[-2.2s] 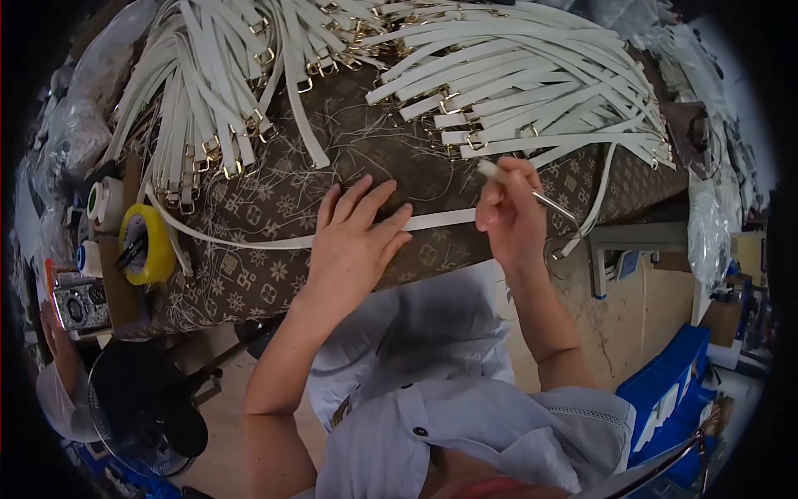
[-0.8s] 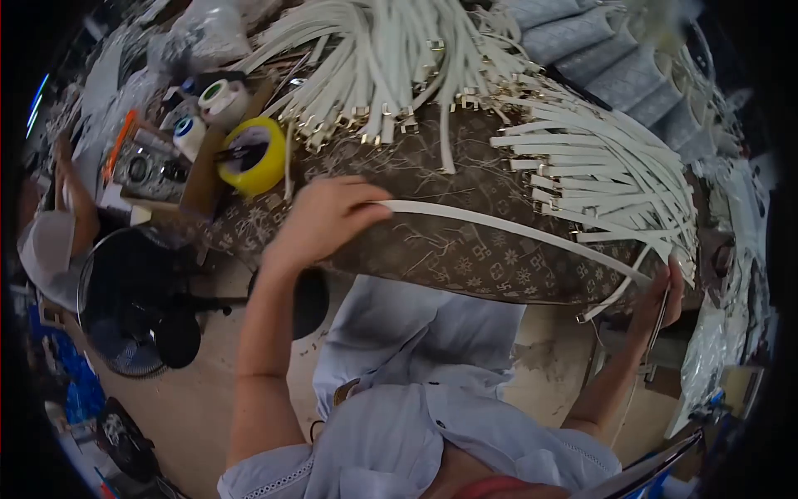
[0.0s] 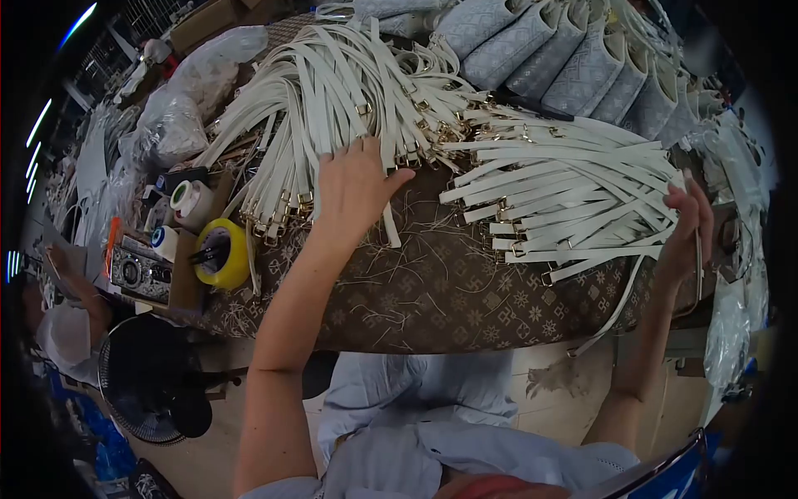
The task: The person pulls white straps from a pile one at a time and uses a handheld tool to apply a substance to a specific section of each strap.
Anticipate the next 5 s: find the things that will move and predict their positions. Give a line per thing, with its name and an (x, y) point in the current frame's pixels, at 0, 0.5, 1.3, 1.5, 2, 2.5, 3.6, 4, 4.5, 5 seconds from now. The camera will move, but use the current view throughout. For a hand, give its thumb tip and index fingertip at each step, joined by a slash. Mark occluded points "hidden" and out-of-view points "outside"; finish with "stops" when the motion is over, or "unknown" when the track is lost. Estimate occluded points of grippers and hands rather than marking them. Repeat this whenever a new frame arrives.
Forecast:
white strap with gold buckle: hidden hidden (415, 247) (504, 348) (459, 316) (441, 301) (410, 322) (425, 323) (430, 322) (433, 321)
corded metal pen tool with white grip: (696, 231) (626, 274) (606, 325) (654, 358) (583, 307) (522, 310) (531, 315) (502, 323) stops
left hand: (401, 169)/(374, 146) (344, 111)/(354, 85) (546, 328)/(546, 311) (471, 365)/(469, 336) (336, 315)/(330, 293) (390, 325)/(388, 294) (315, 326)/(313, 320) (335, 335)/(346, 327) stops
right hand: (691, 200)/(692, 180) (604, 233)/(602, 211) (592, 284)/(597, 264) (658, 315)/(666, 294) (571, 274)/(579, 265) (505, 287)/(499, 273) (516, 291)/(512, 274) (481, 302)/(481, 286) (477, 306)/(477, 290) (477, 307)/(476, 291)

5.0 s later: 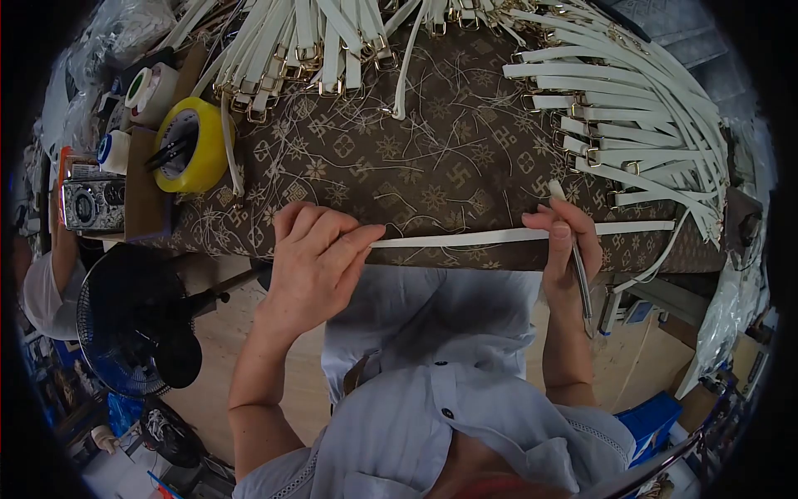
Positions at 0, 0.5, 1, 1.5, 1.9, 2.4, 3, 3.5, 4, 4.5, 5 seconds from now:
white strap with gold buckle: (501, 236) (508, 236) (511, 233) (529, 226) (529, 227) (530, 259) (590, 259) (558, 274) (600, 265) (605, 267) (551, 285)
corded metal pen tool with white grip: (576, 252) (574, 254) (516, 258) (510, 260) (512, 262) (520, 276) (496, 313) (527, 286) (515, 310) (522, 312) (535, 292)
left hand: (361, 248)/(377, 230) (412, 248)/(415, 231) (423, 256)/(425, 244) (432, 245)/(441, 243) (429, 247)/(430, 240) (439, 269)/(438, 258) (441, 290)/(441, 278) (458, 292)/(461, 283) (463, 298)/(461, 288) stops
right hand: (557, 224)/(551, 200) (553, 225)/(549, 202) (480, 240)/(479, 221) (482, 241)/(476, 224) (480, 242)/(480, 224) (479, 265)/(472, 251) (481, 303)/(455, 286) (495, 282)/(481, 257) (494, 293)/(471, 286) (495, 298)/(475, 291) (498, 284)/(488, 269)

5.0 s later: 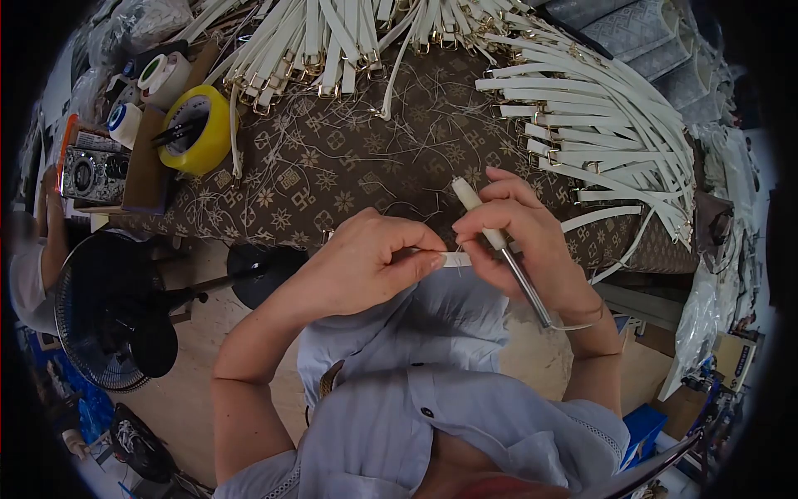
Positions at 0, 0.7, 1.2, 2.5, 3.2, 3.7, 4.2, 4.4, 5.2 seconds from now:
white strap with gold buckle: (517, 246) (515, 250) (519, 246) (491, 214) (496, 206) stops
corded metal pen tool with white grip: (504, 251) (510, 251) (522, 234) (564, 224) (526, 180) (527, 181) (534, 184) (528, 212) (519, 214)
left hand: (437, 261)/(434, 257) (437, 266)/(434, 262) (434, 264)/(432, 260) (416, 214)/(418, 206) (443, 253)/(420, 210) (431, 253)/(453, 222) (428, 194)/(425, 186) (430, 193)/(427, 185) (421, 247)/(421, 232)
right hand: (470, 249)/(460, 227) (478, 244)/(468, 221) (477, 238)/(482, 214) (540, 227)/(503, 199) (511, 160)/(473, 163) (506, 162)/(472, 162) (499, 178)/(484, 166) (479, 218)/(475, 200) (470, 219)/(472, 207)

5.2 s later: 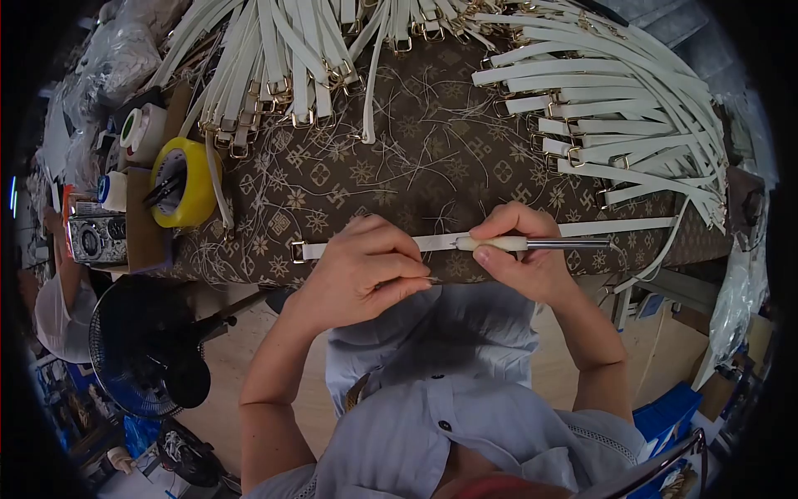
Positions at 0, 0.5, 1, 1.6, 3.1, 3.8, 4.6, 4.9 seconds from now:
white strap with gold buckle: (505, 236) (502, 237) (501, 235) (501, 235) (490, 237) (485, 236) stops
corded metal pen tool with white grip: (532, 243) (531, 245) (531, 245) (537, 243) (509, 259) (512, 250) (504, 260) (503, 261)
left hand: (422, 288)/(421, 273) (422, 267)/(416, 258) (410, 269)/(431, 228) (415, 255)/(440, 242) (425, 223)/(422, 213) (423, 222)/(418, 212) stops
right hand: (476, 253)/(476, 239) (473, 253)/(476, 240) (475, 253)/(478, 239) (479, 250)/(482, 236) (453, 257)/(454, 242) stops

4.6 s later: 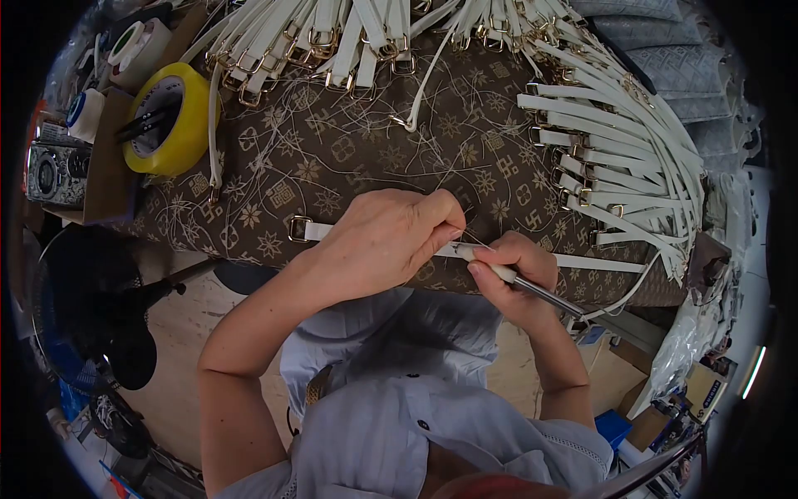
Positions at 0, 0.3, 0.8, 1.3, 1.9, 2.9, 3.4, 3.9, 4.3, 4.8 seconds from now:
white strap with gold buckle: (505, 256) (505, 256) (505, 256) (506, 256) (470, 252) (527, 260) (518, 259) (515, 260) stops
corded metal pen tool with white grip: (520, 281) (519, 281) (518, 282) (519, 282) (539, 275) (544, 269) (534, 281) (525, 285) stops
right hand: (467, 268)/(480, 255) (466, 268)/(479, 256) (467, 268)/(478, 254) (466, 268)/(480, 254) (487, 260)/(496, 252) (495, 255)/(502, 246) (483, 267)/(493, 257) (474, 274)/(483, 261) stops

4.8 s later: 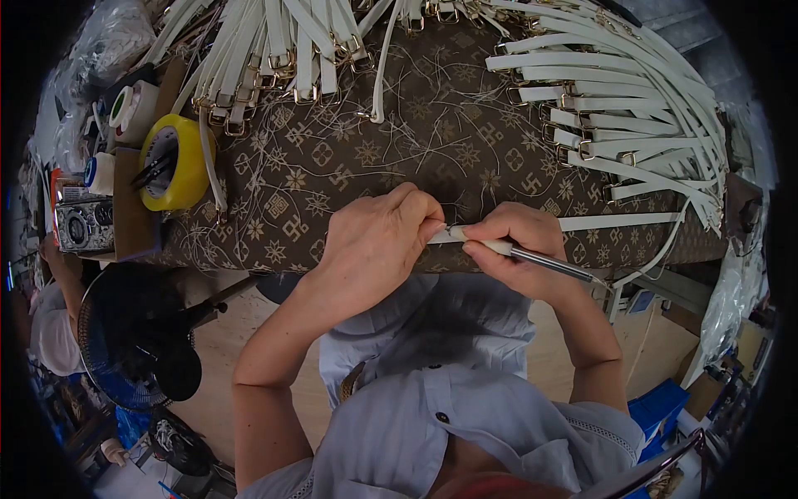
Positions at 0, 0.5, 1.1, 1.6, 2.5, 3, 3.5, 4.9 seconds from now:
white strap with gold buckle: (505, 228) (505, 228) (495, 231) (512, 229) (519, 227) (536, 225) (532, 224) (529, 225)
corded metal pen tool with white grip: (521, 253) (521, 253) (554, 236) (585, 242) (575, 237) (566, 247) (550, 256) (548, 254)
left hand: (434, 225)/(424, 216) (433, 226)/(424, 214) (408, 244)/(405, 216) (405, 233)/(416, 222) (464, 275)/(477, 256) (475, 223)/(470, 217) (474, 216)/(464, 212) (480, 219)/(471, 214)
right hand: (468, 249)/(472, 234) (468, 248)/(472, 234) (499, 235)/(500, 222) (538, 223)/(540, 211) (529, 221)/(532, 207) (516, 238)/(521, 227) (495, 248)/(505, 235) (494, 249)/(504, 234)

